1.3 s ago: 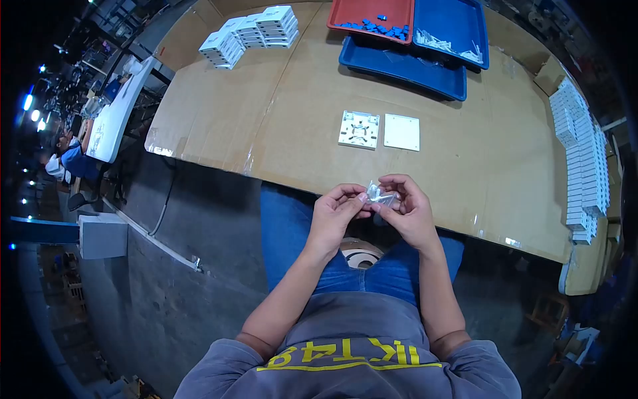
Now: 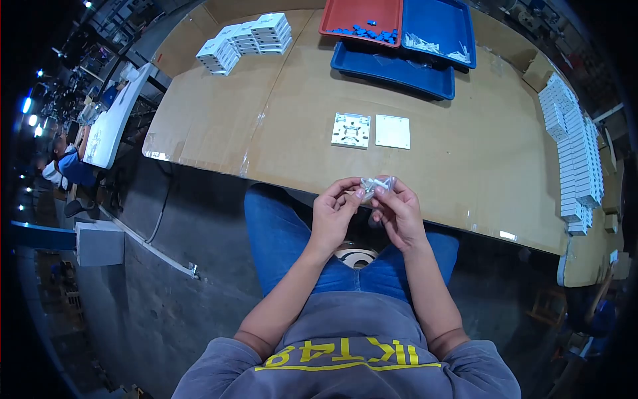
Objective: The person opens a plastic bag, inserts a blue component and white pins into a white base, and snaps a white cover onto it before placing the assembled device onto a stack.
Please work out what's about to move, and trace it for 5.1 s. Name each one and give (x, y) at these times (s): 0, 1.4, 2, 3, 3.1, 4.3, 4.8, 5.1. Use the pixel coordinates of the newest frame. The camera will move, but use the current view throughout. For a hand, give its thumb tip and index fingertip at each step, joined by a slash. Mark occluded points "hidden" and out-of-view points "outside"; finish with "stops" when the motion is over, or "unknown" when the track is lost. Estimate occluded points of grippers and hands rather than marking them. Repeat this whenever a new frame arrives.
small clear plastic bag of white pins: (375, 187) (362, 192) (370, 203) (371, 196) (370, 189) (353, 139) stops
left hand: (361, 193)/(361, 180) (355, 194)/(354, 182) (358, 195)/(362, 189) (361, 207)/(360, 193) (358, 193)/(358, 179) (344, 143)/(345, 133) stops
right hand: (377, 191)/(376, 182) (371, 193)/(371, 186) (374, 194)/(373, 183) (375, 200)/(372, 189) (377, 189)/(374, 181) (361, 138)/(362, 136) stops

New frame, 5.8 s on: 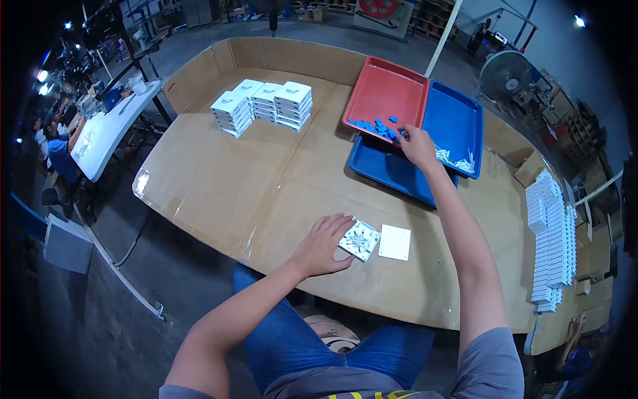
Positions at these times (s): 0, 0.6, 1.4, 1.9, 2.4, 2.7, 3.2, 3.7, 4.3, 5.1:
small clear plastic bag of white pins: (359, 240) (359, 240) (359, 240) (359, 240) hidden hidden hidden (355, 237) (351, 259) (344, 290)
white square plastic base: (360, 239) (359, 242) (362, 248) (361, 247) (348, 246) (347, 247) (348, 246) (356, 240) (337, 248) (350, 301)
white square plastic cover: (395, 242) (395, 242) (395, 242) (395, 242) (395, 242) (395, 242) (395, 242) (397, 253) (413, 260) (465, 261)
small blue component: (404, 134) (403, 119) (444, 207) (392, 234) (353, 236) (351, 234) (351, 233) (357, 225) (361, 261) (364, 310)
left hand: (351, 257)/(353, 221) (353, 260)/(355, 221) (355, 264)/(357, 231) (353, 265)/(353, 226) (350, 263)/(348, 225) (350, 262)/(348, 225) (349, 262)/(350, 224) (351, 261)/(351, 224) (330, 247)/(321, 221) (331, 285)/(366, 287)
right hand: (399, 137)/(400, 130) (411, 119)/(404, 120) (446, 216)/(447, 194) (390, 242)/(393, 227) (355, 242)/(357, 230) (354, 239)/(355, 229) (356, 246)/(355, 232) (398, 266)/(402, 249) (421, 259)/(429, 251) (493, 262)/(472, 232)

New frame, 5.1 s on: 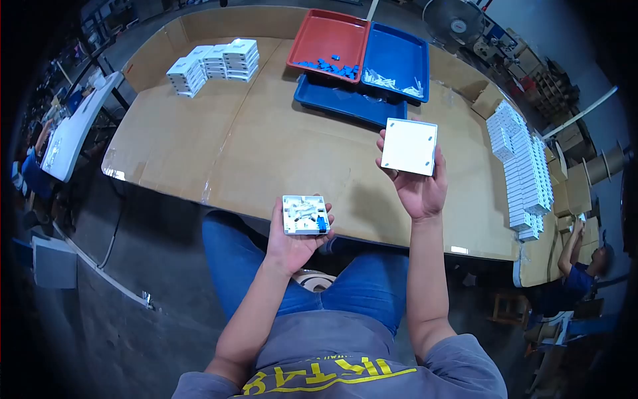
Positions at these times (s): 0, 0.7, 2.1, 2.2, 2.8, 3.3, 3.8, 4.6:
small clear plastic bag of white pins: (303, 213) (325, 238) (323, 242) (324, 242) (322, 247) hidden hidden hidden
white square plastic base: (305, 214) (325, 238) (324, 245) (324, 245) (323, 249) (317, 253) (322, 251) (335, 244)
white square plastic cover: (410, 147) (343, 219) (321, 235) (321, 235) (314, 237) (317, 248) (318, 250) (335, 250)
small blue component: (321, 222) (341, 249) (340, 255) (341, 255) (339, 258) hidden hidden hidden
left hand: (283, 199)/(320, 198) (302, 218)/(338, 223) (303, 222)/(333, 221) (304, 223)/(333, 222) (304, 226)/(330, 225) (300, 223)/(328, 221) (326, 237)/(336, 224) (330, 255)/(331, 233)
right hand: (441, 145)/(412, 121) (355, 209)/(335, 199) (325, 233)/(314, 226) (325, 231)/(314, 227) (320, 237)/(311, 231) (321, 261)/(311, 229) (336, 258)/(326, 224) (348, 252)/(345, 232)

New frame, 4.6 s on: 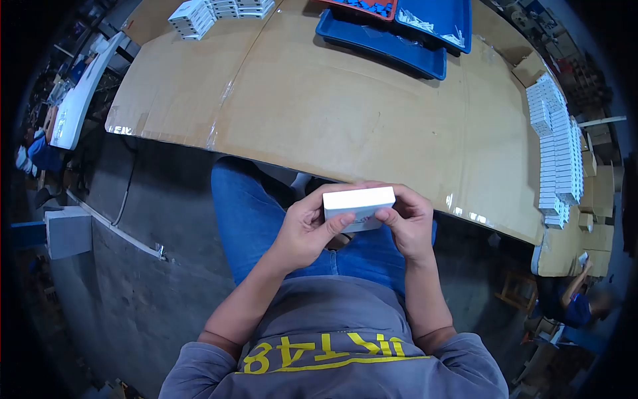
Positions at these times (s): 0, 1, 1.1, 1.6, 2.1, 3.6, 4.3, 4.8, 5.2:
white square plastic base: (359, 202) (360, 185) (361, 188) (358, 205) (356, 204) (349, 190) (337, 198) (345, 188) (347, 189)
white square plastic cover: (360, 214) (360, 199) (360, 202) (358, 216) (356, 214) (350, 200) (340, 205) (345, 199) (346, 202)
left hand: (351, 217)/(355, 188) (348, 201)/(348, 171) (350, 206)/(350, 176) (354, 225)/(357, 192) (354, 224)/(356, 191) (346, 209)/(344, 187) (340, 214)/(338, 194) (340, 202)/(336, 180) (339, 202)/(336, 179)
right hand: (374, 214)/(372, 188) (367, 205)/(370, 176) (369, 209)/(369, 179) (366, 227)/(368, 195) (365, 222)/(366, 194) (359, 205)/(365, 184) (347, 210)/(349, 192) (359, 202)/(361, 180) (357, 203)/(360, 184)

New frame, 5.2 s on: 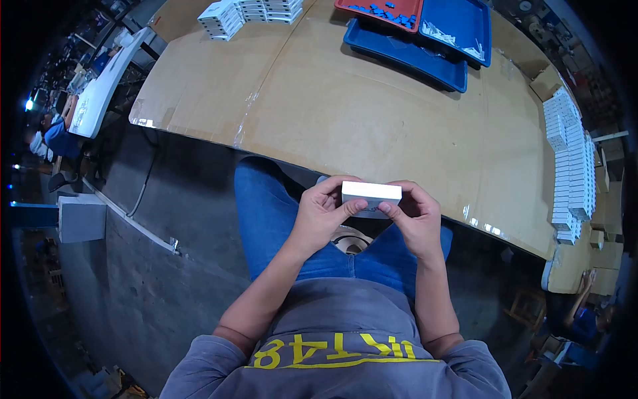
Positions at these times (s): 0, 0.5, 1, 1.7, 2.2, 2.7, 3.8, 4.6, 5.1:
white square plastic base: (372, 193) (368, 200) (374, 190) (370, 184) (375, 198) (379, 183) (391, 185) (483, 197) (557, 254)
white square plastic cover: (371, 204) (366, 209) (374, 202) (374, 194) (375, 205) (379, 192) (384, 183) (480, 193) (559, 253)
left hand: (364, 204)/(362, 182) (365, 198)/(365, 187) (362, 202)/(362, 184) (362, 198)/(359, 176) (367, 211)/(367, 191) (368, 199)/(365, 180) (371, 193)/(397, 196) (432, 247)/(438, 200) (485, 234)/(497, 217)
right hand: (380, 206)/(384, 189) (378, 204)/(381, 184) (382, 205)/(385, 184) (389, 199)/(400, 169) (379, 209)/(384, 191) (397, 192)/(400, 176) (414, 180)/(393, 173) (470, 215)/(499, 183) (564, 268)/(564, 257)

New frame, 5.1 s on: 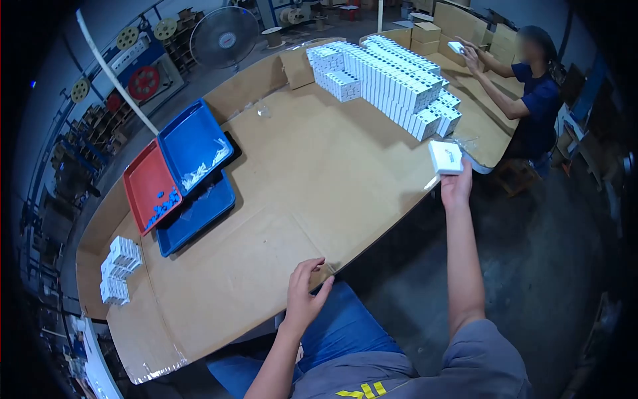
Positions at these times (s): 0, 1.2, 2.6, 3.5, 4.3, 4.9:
white square plastic base: (446, 160) (447, 81) (442, 77) hidden hidden hidden
white square plastic cover: (447, 156) (446, 81) (441, 76) hidden hidden hidden
left hand: (332, 279)/(322, 260) (355, 245)/(336, 231) (354, 246)/(336, 232) (352, 251)/(331, 238) (160, 315)/(158, 312) (153, 329)/(147, 331)
right hand: (465, 156)/(455, 150) (446, 72)/(447, 78) (439, 73)/(441, 73) (411, 170)/(408, 161) (238, 258)/(234, 253) (121, 254)/(114, 241)

